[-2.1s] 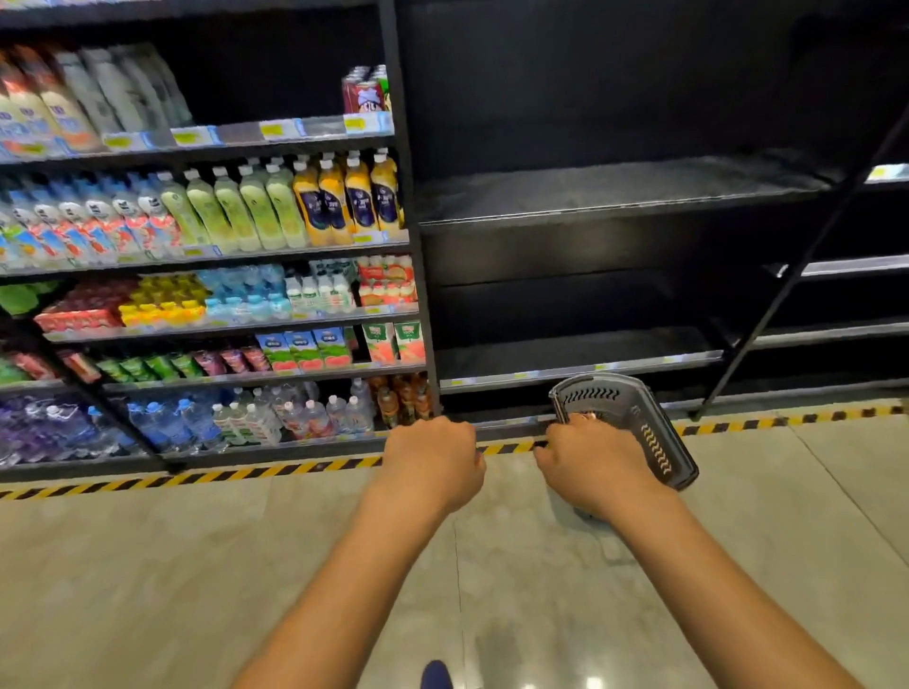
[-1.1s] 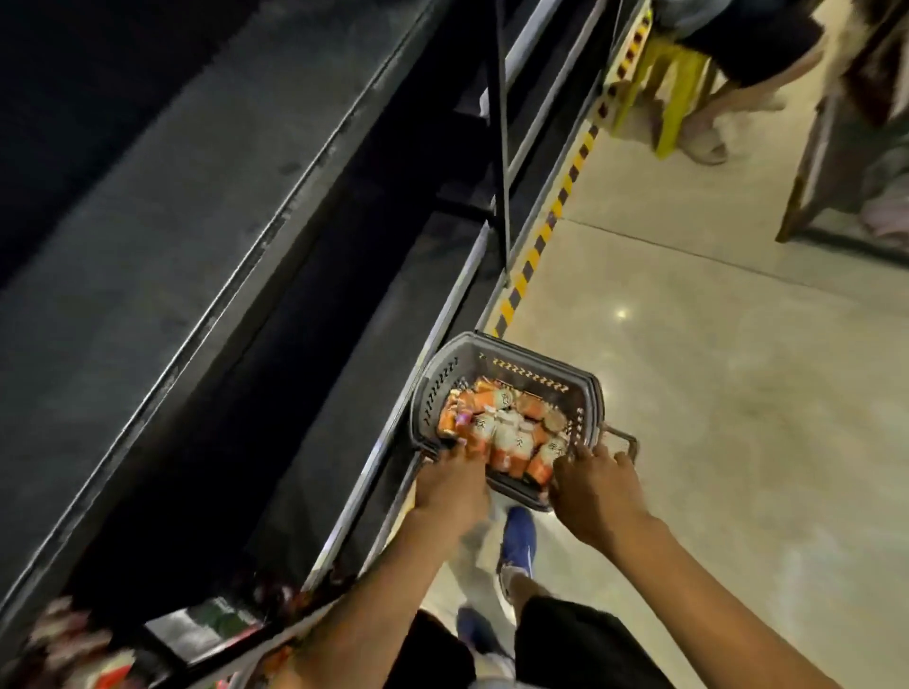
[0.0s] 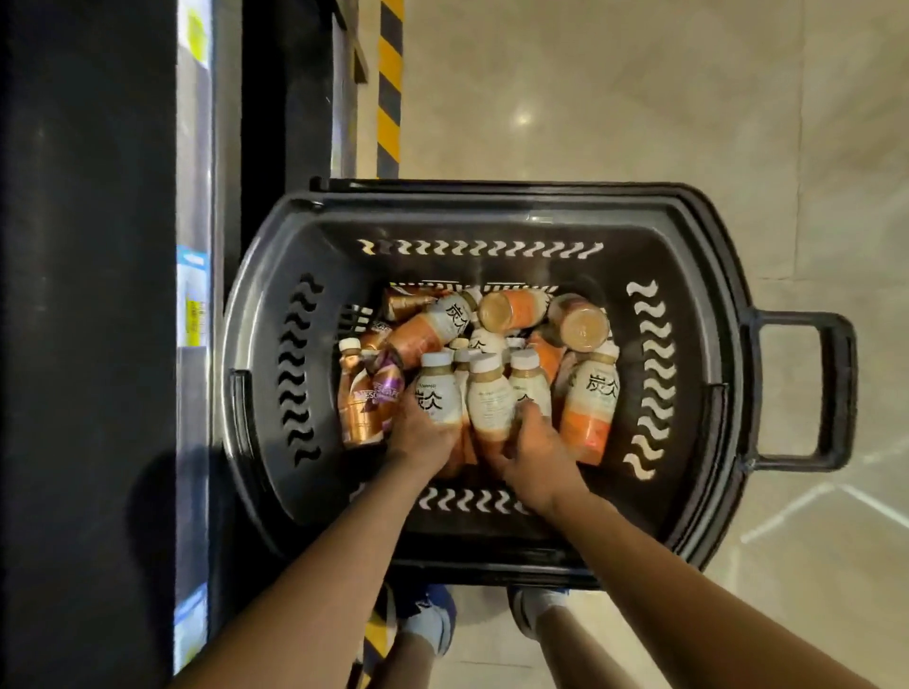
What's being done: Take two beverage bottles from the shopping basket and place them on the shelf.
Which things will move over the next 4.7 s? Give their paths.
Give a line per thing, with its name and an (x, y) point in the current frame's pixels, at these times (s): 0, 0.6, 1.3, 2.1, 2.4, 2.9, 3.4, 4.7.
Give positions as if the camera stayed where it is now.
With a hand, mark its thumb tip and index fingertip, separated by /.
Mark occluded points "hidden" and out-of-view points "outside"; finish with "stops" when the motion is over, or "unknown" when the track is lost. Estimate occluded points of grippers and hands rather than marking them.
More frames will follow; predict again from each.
left hand: (473, 426)/(430, 387) (461, 416)/(408, 377) unknown
right hand: (487, 458)/(512, 409) (470, 438)/(512, 393) unknown

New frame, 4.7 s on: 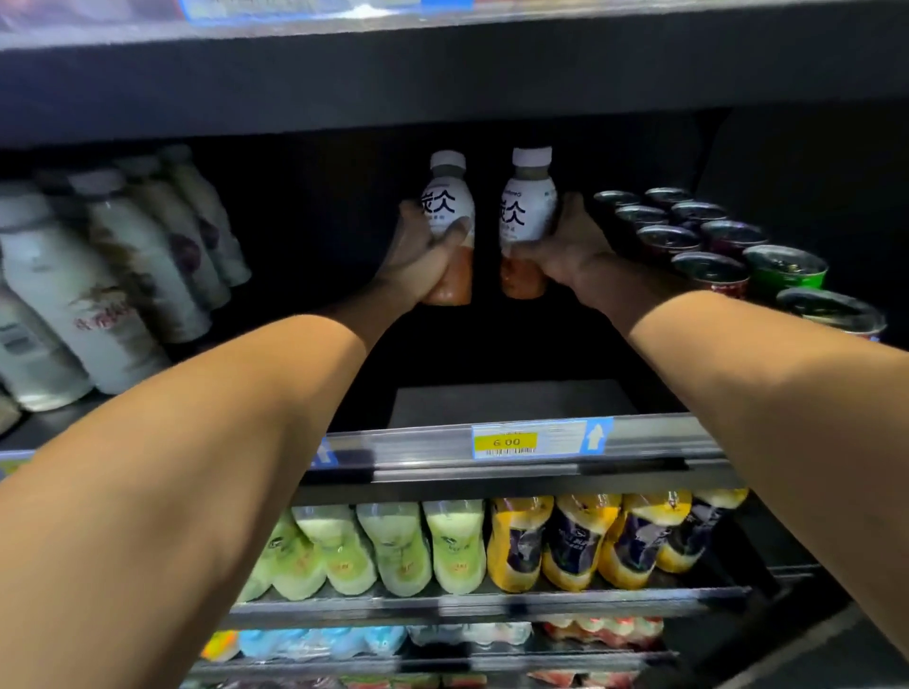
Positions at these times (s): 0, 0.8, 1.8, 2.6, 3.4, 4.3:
white and orange latte bottle: (447, 227) (448, 207) (427, 214) (449, 216) stops
white and orange latte bottle: (527, 223) (499, 204) (477, 214) (501, 212) stops
left hand: (465, 219)/(431, 210) (457, 222)/(423, 218) (445, 224)/(409, 220) outside/(871, 508) outside outside
right hand: (501, 248)/(548, 210) (484, 225)/(522, 196) (463, 223)/(503, 200) outside outside outside

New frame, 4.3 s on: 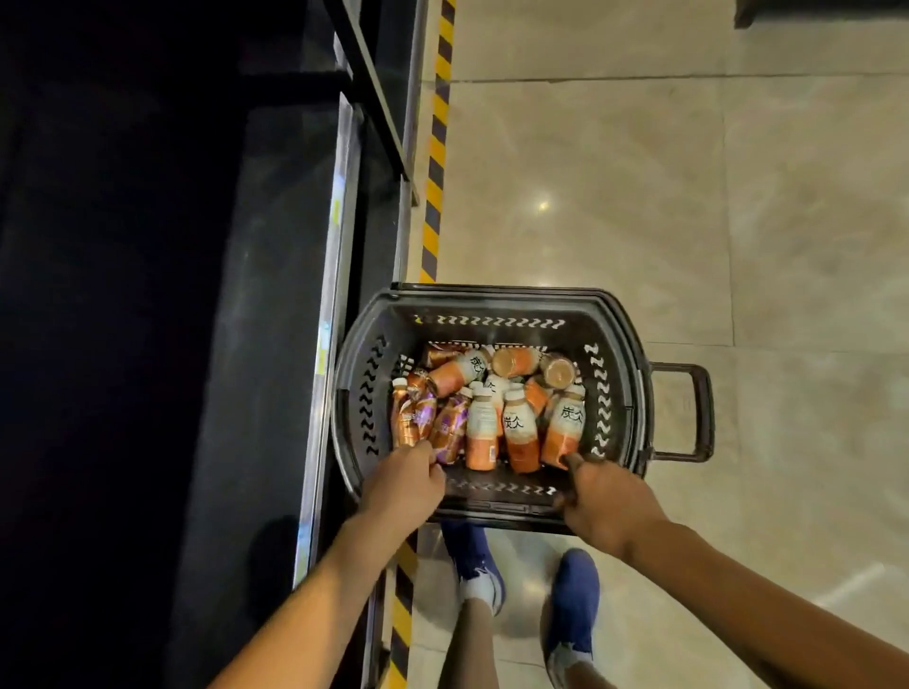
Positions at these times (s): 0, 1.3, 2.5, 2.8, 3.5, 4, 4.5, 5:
white and orange latte bottle: (520, 430) (544, 417) hidden hidden hidden hidden hidden hidden
left hand: (440, 460)/(436, 464) (487, 381)/(450, 361) unknown
right hand: (556, 495)/(560, 472) (519, 402)/(554, 391) unknown

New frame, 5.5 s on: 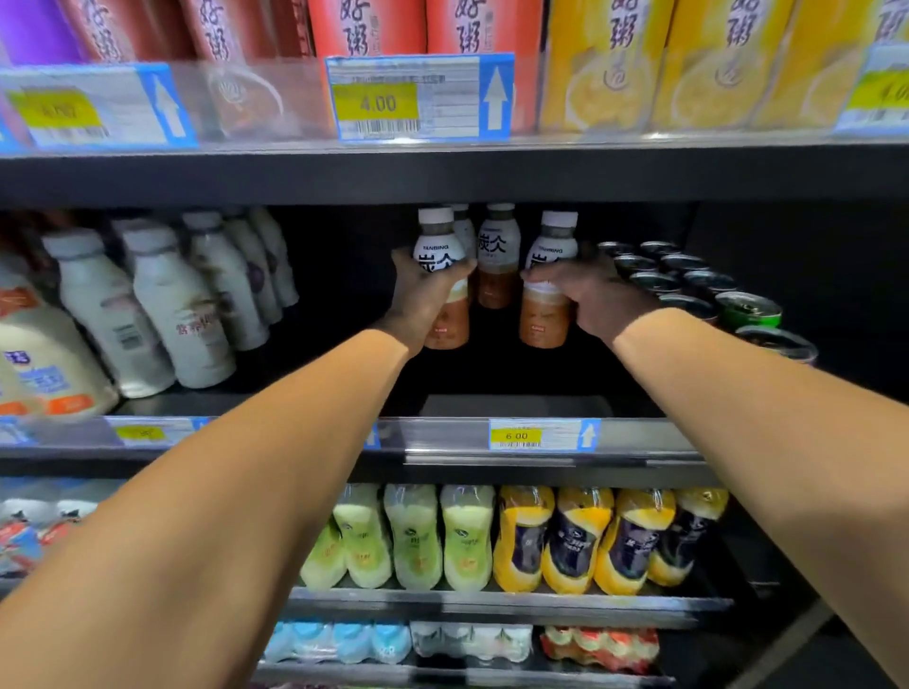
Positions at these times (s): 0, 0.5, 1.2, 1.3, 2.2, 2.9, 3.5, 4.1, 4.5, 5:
white and orange latte bottle: (548, 280) (545, 262) (539, 252) (539, 253) (538, 256) (546, 257) stops
left hand: (473, 263)/(428, 252) (469, 285)/(447, 271) (473, 281)/(462, 268) (474, 280)/(462, 268) (458, 317)/(438, 319) (617, 441)/(601, 435) outside outside outside outside
right hand: (515, 277)/(544, 259) (521, 260)/(560, 251) (525, 258)/(551, 253) (526, 258)/(549, 254) (510, 264)/(556, 258) (742, 527)/(763, 575) outside outside outside outside

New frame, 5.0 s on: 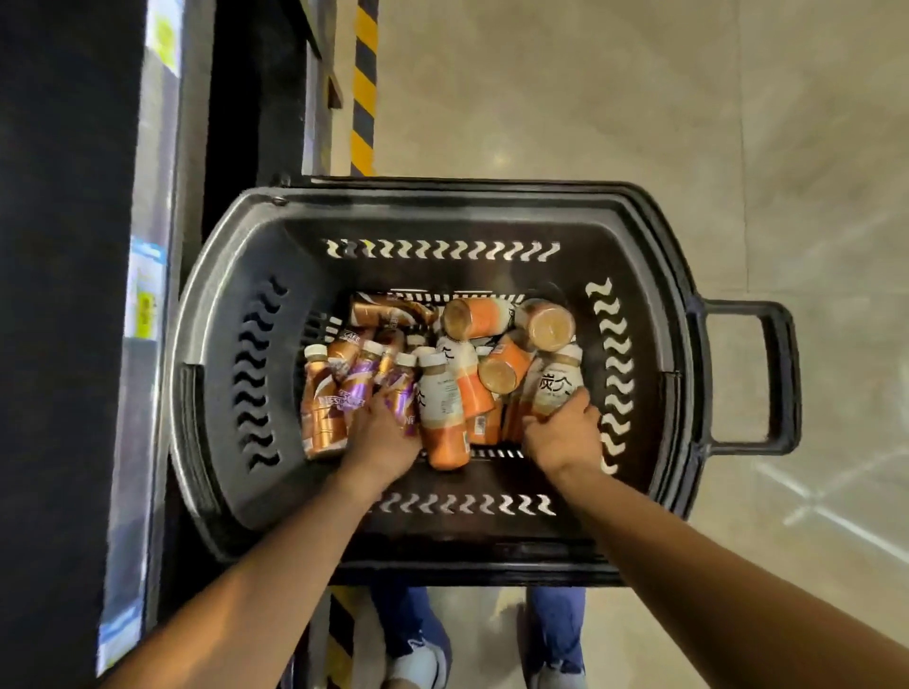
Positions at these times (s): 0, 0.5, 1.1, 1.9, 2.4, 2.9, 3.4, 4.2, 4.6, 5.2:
right hand: (526, 418)/(580, 395) (521, 385)/(568, 395) unknown

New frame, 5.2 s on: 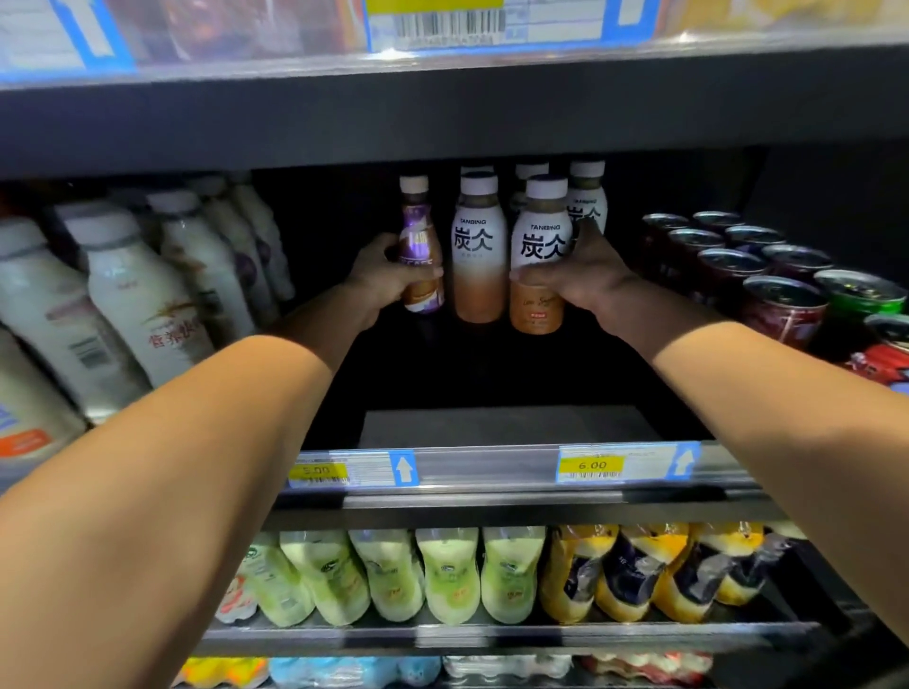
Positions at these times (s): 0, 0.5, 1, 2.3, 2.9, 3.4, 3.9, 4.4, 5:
left hand: (441, 274)/(414, 245) (443, 269)/(414, 254) (444, 264)/(412, 251) outside outside outside outside outside outside

